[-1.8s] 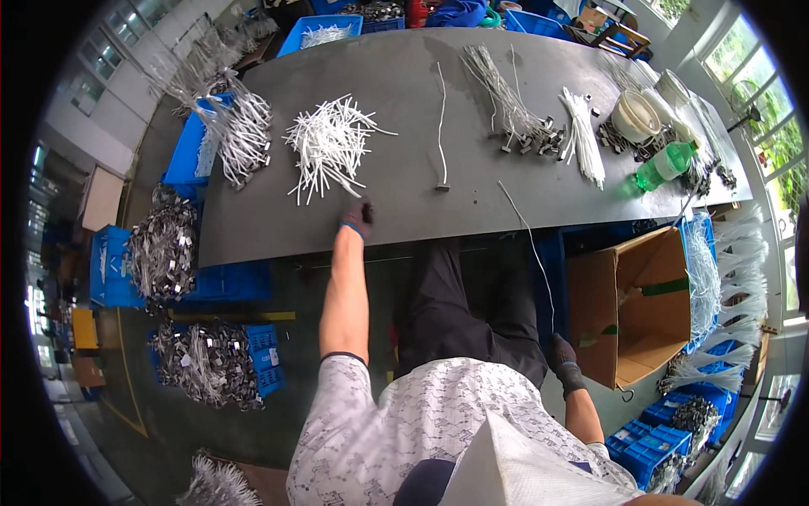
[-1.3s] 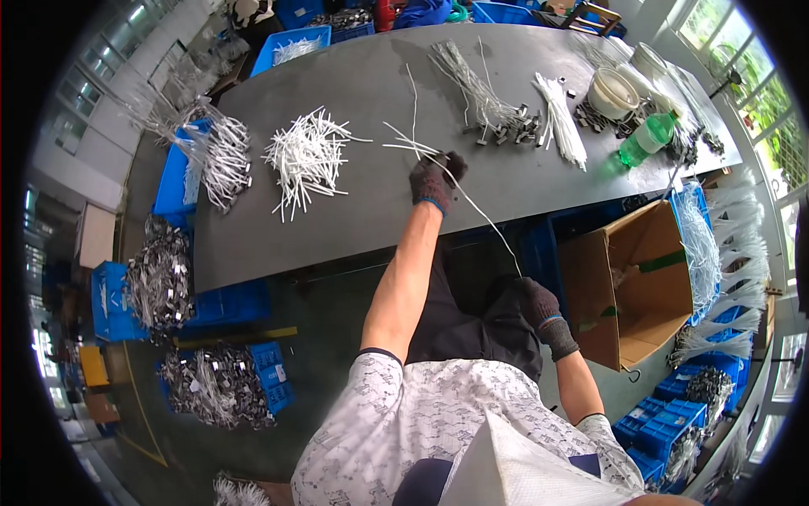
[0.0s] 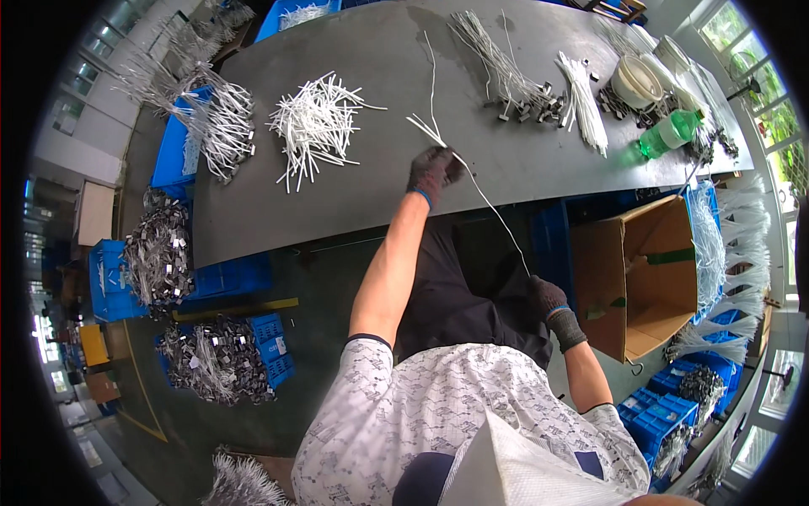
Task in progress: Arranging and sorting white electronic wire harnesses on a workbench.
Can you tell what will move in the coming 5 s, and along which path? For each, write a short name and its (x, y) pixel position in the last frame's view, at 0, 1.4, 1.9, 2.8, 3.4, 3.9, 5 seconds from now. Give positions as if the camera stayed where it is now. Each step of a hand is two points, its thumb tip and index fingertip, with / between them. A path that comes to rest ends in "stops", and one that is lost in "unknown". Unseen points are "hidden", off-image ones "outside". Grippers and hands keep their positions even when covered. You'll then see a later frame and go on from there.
white wire with connector: (490, 206) (445, 93) stops
white wire with connector: hidden hidden (492, 75) (547, 211) (522, 208) (499, 125) (468, 98)
short white sleeve tube: (427, 129) (446, 144) stops
short white sleeve tube: (421, 128) (415, 138) (417, 141) (425, 146) (443, 108) (530, 207) (478, 136)
left hand: (450, 149)/(452, 153) (427, 150)/(420, 163) (417, 144)/(413, 148) (453, 159)/(453, 165) (474, 123)/(479, 128) (528, 184)/(527, 192) (413, 115)/(405, 131)
right hand: (531, 290)/(532, 284) (512, 135)/(519, 133) (505, 128)/(507, 133) (561, 311)/(561, 309) (556, 305)/(557, 304) (534, 238)/(526, 235) (525, 130)/(531, 112)

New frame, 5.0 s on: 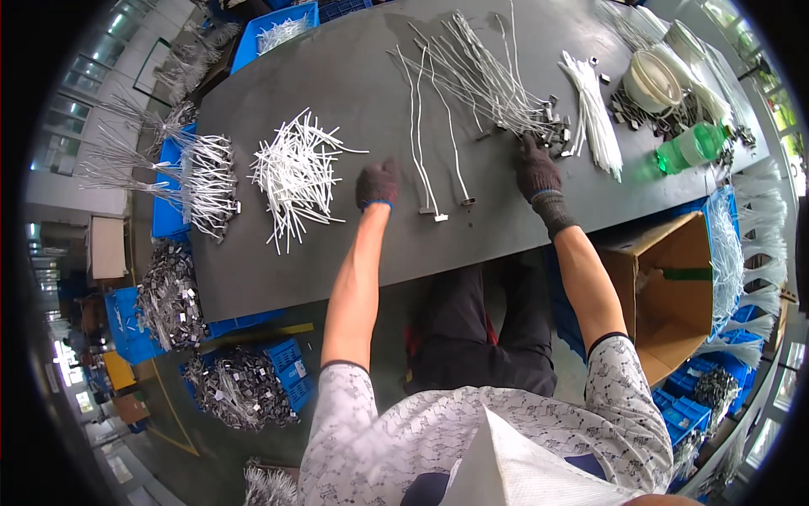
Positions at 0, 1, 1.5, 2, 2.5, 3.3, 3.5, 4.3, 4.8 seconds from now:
white wire with connector: hidden (505, 132) (505, 143) (560, 285) (537, 241) (533, 186) (506, 193) (434, 152) (434, 140)
short white sleeve tube: hidden (370, 193) (512, 196) (498, 145) (469, 166) (552, 265) (548, 280) (452, 185) (437, 185)
left hand: (390, 159)/(386, 175) (380, 214)/(379, 217) (523, 223)/(523, 225) (507, 165)/(507, 170) (499, 180)/(507, 186) (558, 238)/(557, 245) (551, 265)/(551, 269) (461, 199)/(457, 212) (339, 209)/(330, 219)
right hand: (520, 159)/(526, 136) (539, 214)/(546, 203) (512, 226)/(520, 223) (585, 372)/(585, 368) (566, 330)/(565, 327) (543, 318)/(541, 309) (560, 303)/(557, 287) (520, 202)/(527, 189) (530, 185)/(535, 189)

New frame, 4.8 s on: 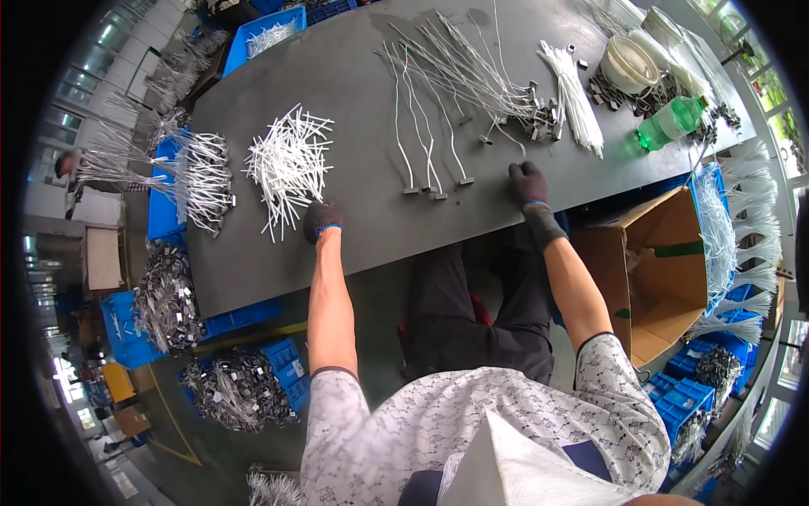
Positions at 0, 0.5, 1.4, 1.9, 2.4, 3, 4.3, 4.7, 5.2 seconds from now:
white wire with connector: (487, 111) (539, 235) (500, 243) (525, 227) (520, 221) (489, 219) (473, 165) (460, 146) (423, 144)
short white sleeve tube: hidden (333, 204) (411, 162) (357, 178) (357, 187) (406, 143) (497, 224) (489, 221) (433, 177)
left hand: (332, 199)/(324, 210) (353, 213)/(354, 219) (450, 180)/(450, 174) (369, 205)/(366, 204) (355, 209)/(350, 210) (427, 170)/(425, 166) (503, 222)/(509, 224) (502, 245)/(503, 243) (441, 190)/(440, 197)
right hand: (514, 167)/(519, 171) (572, 331)/(574, 326) (555, 318)/(557, 316) (561, 326)/(562, 320) (559, 320)/(559, 315) (554, 303)/(555, 298) (514, 278)/(517, 255) (493, 255)/(504, 224) (483, 162)/(486, 164)

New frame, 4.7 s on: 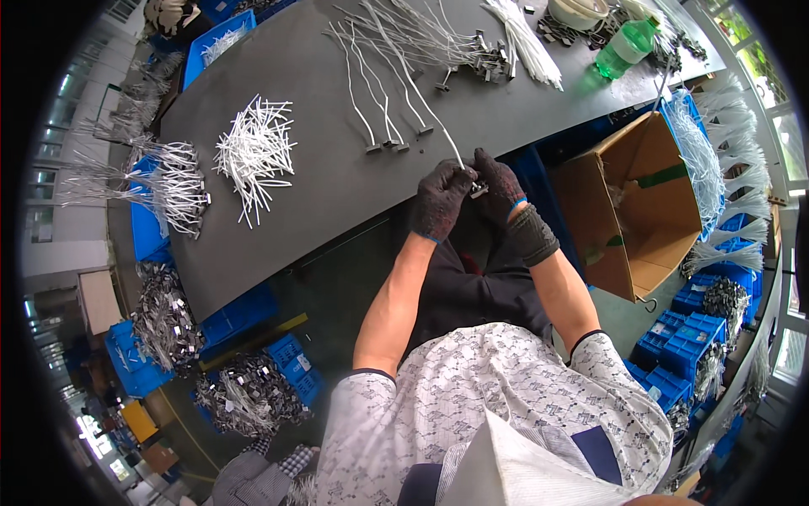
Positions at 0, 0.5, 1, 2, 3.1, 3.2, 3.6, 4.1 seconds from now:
white wire with connector: (417, 91) (382, 98) (388, 85) stops
white wire with connector: hidden hidden (422, 58) (515, 174) (470, 171) (470, 170) (475, 170) (437, 122)
short white sleeve tube: (458, 157) (396, 127) (405, 123) stops
short white sleeve tube: hidden hidden hidden (299, 148) (324, 103) (334, 94) (392, 103) (483, 175)
left hand: (472, 172)/(474, 173) (404, 135)/(406, 144) (297, 166)/(285, 177) (308, 174)/(304, 175) (351, 104)/(353, 104) (359, 103)/(361, 102) (413, 116)/(416, 120) (480, 158)/(487, 169)
right hand: (466, 190)/(472, 155) (445, 105)/(449, 109) (448, 98)/(455, 97) (559, 269)/(559, 267) (540, 248)/(539, 244) (536, 246)/(534, 242) (537, 257)/(535, 249) (499, 214)/(493, 198)

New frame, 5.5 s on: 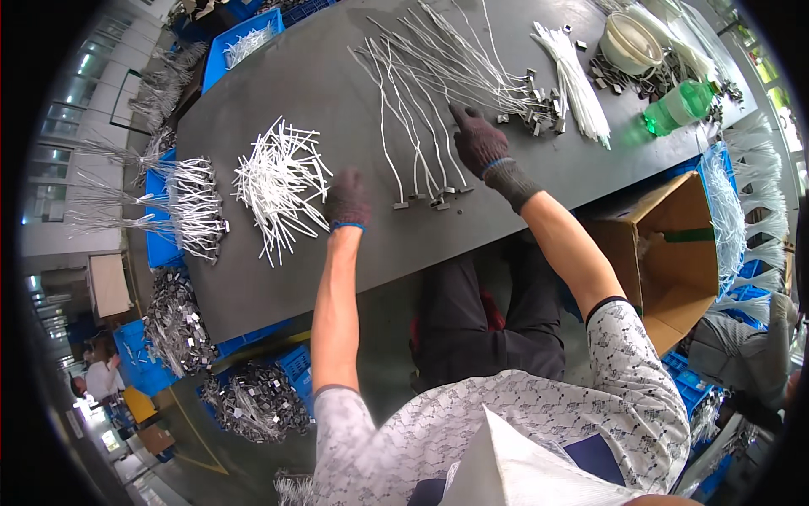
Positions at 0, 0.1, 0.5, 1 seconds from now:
white wire with connector: (430, 73) (437, 74) (472, 100) (568, 204)
short white sleeve tube: hidden hidden (327, 172) (339, 196)
left hand: (367, 178)/(365, 172) (336, 187)/(329, 177) (328, 185)/(321, 186) (355, 195)/(360, 198)
right hand: (460, 133)/(456, 109) (461, 129)/(457, 110) (508, 157)/(516, 154) (584, 310)/(586, 307)

